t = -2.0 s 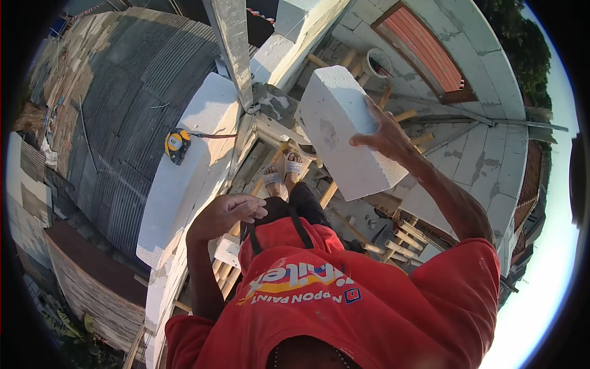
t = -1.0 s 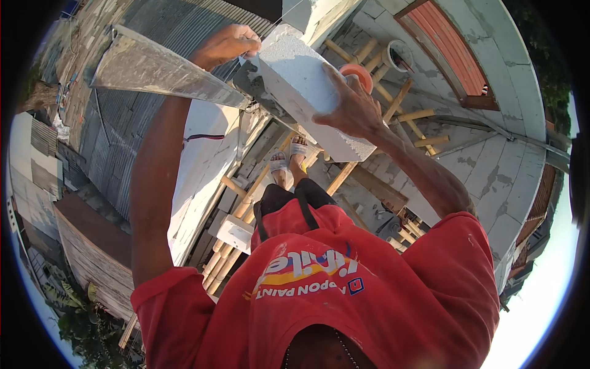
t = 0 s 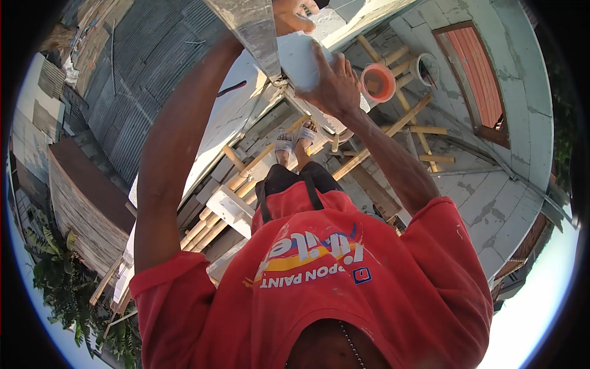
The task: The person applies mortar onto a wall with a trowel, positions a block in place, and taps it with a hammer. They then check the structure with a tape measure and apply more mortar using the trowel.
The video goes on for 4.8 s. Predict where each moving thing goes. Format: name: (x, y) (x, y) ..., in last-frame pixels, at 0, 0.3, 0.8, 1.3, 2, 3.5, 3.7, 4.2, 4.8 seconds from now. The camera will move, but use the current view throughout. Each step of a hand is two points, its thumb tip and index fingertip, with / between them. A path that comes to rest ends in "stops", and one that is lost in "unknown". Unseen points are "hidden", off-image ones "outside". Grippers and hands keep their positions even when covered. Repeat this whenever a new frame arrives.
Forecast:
yellow-handled claw hammer: hidden hidden hidden hidden (324, 162) (305, 144) (313, 172) (362, 195) (348, 160)
left hand: (315, 29)/(311, 10) (318, 31)/(314, 17) (258, 23)/(251, 24) (267, 36)/(254, 26) (248, 42)/(262, 27) (245, 27)/(236, 19) (249, 18)/(243, 15) (244, 24)/(247, 16) (260, 35)/(254, 29)
right hand: (301, 93)/(316, 44) (301, 94)/(317, 44) (297, 93)/(313, 42) (297, 94)/(312, 43) (393, 158)/(392, 157) (302, 154)/(304, 154) (309, 180)/(305, 184) (362, 199)/(354, 198) (346, 164)/(340, 171)

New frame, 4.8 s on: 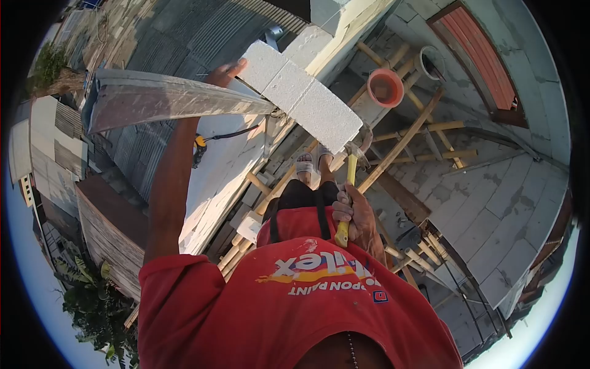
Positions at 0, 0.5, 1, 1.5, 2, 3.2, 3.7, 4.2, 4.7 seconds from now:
yellow-handled claw hammer: (350, 180) (367, 175) (370, 79) (330, 55) (333, 56) (334, 62) (331, 63) (377, 101) (338, 131)
right hand: (350, 183)/(345, 191) (370, 180)/(362, 185) (382, 82)/(376, 94) (336, 56)/(339, 71) (332, 62)/(335, 78) (332, 61)/(333, 73) (333, 69)/(338, 78) (393, 120)/(402, 117) (351, 158)/(362, 151)

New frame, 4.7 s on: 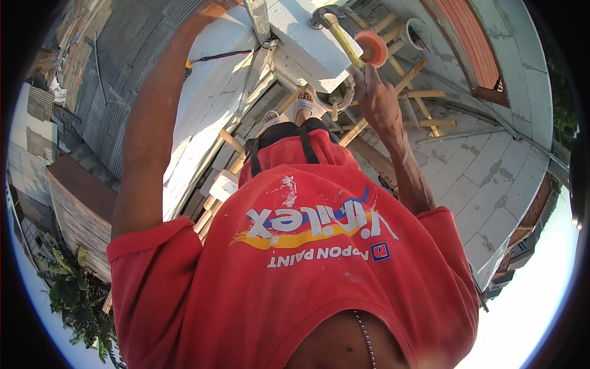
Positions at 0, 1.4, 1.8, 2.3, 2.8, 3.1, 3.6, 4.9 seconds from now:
yellow-handled claw hammer: (347, 46) (367, 5) outside outside (319, 7) (350, 10) outside (384, 163)
left hand: (245, 4)/outside outside/(236, 5) outside/(236, 6) outside/(234, 6) outside/(229, 7) outside/(228, 2) outside/(228, 8) outside
right hand: (356, 79)/(364, 76) (378, 13)/(376, 31) (334, 0)/(338, 17) (349, 4)/(348, 22) (325, 10)/(327, 29) (359, 20)/(358, 38) (357, 2)/(363, 6) (374, 167)/(365, 179)

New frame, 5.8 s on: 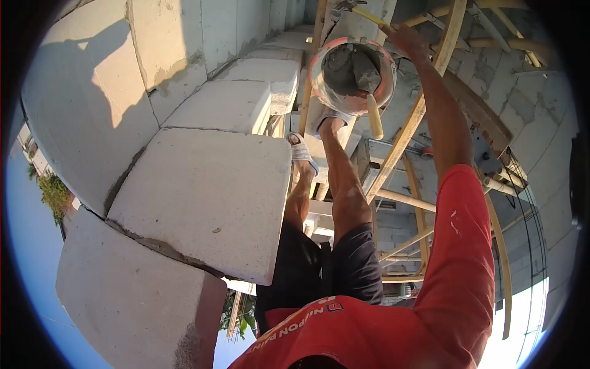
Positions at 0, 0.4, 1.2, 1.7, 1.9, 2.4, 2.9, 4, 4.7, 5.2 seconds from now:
mortar trowel: (369, 85) (369, 85) (383, 96) (178, 132) (142, 158) (240, 178) (340, 283) (299, 324) (259, 361) (277, 357)
left hand: (81, 281)/(90, 262) (82, 271)/(91, 255) (88, 291)/(91, 272) (87, 290)/(92, 269) (86, 289)/(92, 267) (86, 287)/(92, 267) (81, 300)/(91, 274) (81, 304)/(72, 254) (79, 283)/(77, 238) (77, 271)/(76, 229)
right hand: (380, 27)/(390, 29) (376, 29)/(382, 29) (391, 149)/(394, 137) (261, 192)/(244, 125) (203, 195)/(185, 141) (339, 250)/(309, 186) (345, 352)/(365, 322) (319, 346)/(325, 353) outside outside

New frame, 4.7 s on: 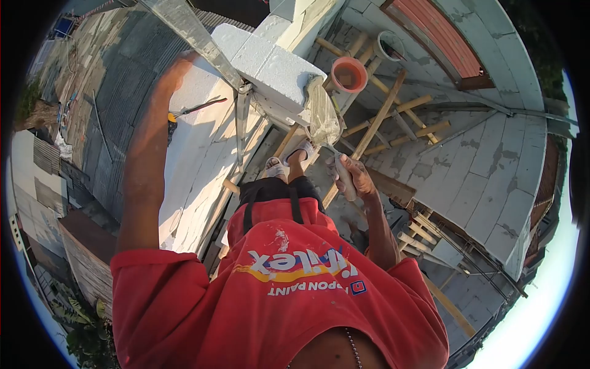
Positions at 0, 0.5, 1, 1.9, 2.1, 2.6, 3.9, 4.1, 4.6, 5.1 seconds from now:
mortar trowel: (324, 122) (323, 139) (336, 100) (341, 78) (315, 70) (284, 46) (298, 45) (292, 37) (287, 58) (375, 53)
left hand: (203, 47)/(198, 51) (203, 48)/(200, 50) (201, 47)/(194, 51) (197, 54)/(197, 65) (190, 62)/(193, 71) (195, 57)/(197, 69) (191, 63)/(193, 72) (196, 58)/(197, 68) (200, 50)/(201, 61) (203, 56)/(196, 61)
right hand: (345, 157)/(338, 173) (335, 177)/(345, 161) (354, 135)/(359, 119) (368, 86)/(366, 71) (345, 74)/(341, 64) (308, 57)/(304, 55) (332, 48)/(326, 42) (327, 46)/(321, 39) (316, 58)/(306, 50) (389, 78)/(382, 80)

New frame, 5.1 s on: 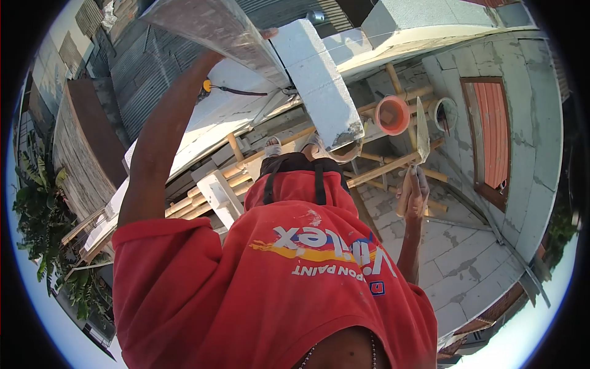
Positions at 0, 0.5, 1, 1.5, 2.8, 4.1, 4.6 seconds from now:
mortar trowel: (421, 140) (372, 195) (341, 203) (377, 260) (380, 103) (360, 124) (329, 118)
yellow and black tape measure: (206, 88) (206, 88) (206, 88) (196, 132) (332, 175) (279, 184) hidden
left hand: (270, 41)/(262, 36) (159, 78)/(164, 55) (202, 106)/(187, 75) (180, 146)/(195, 118) (343, 195)/(349, 133) (288, 188)/(298, 155) (286, 193)/(301, 152)
right hand: (414, 171)/(409, 164) (349, 216)/(348, 221) (319, 236)/(322, 234) (326, 256)/(333, 254) (358, 168)/(356, 157) (312, 183)/(322, 170) (291, 186)/(304, 172)

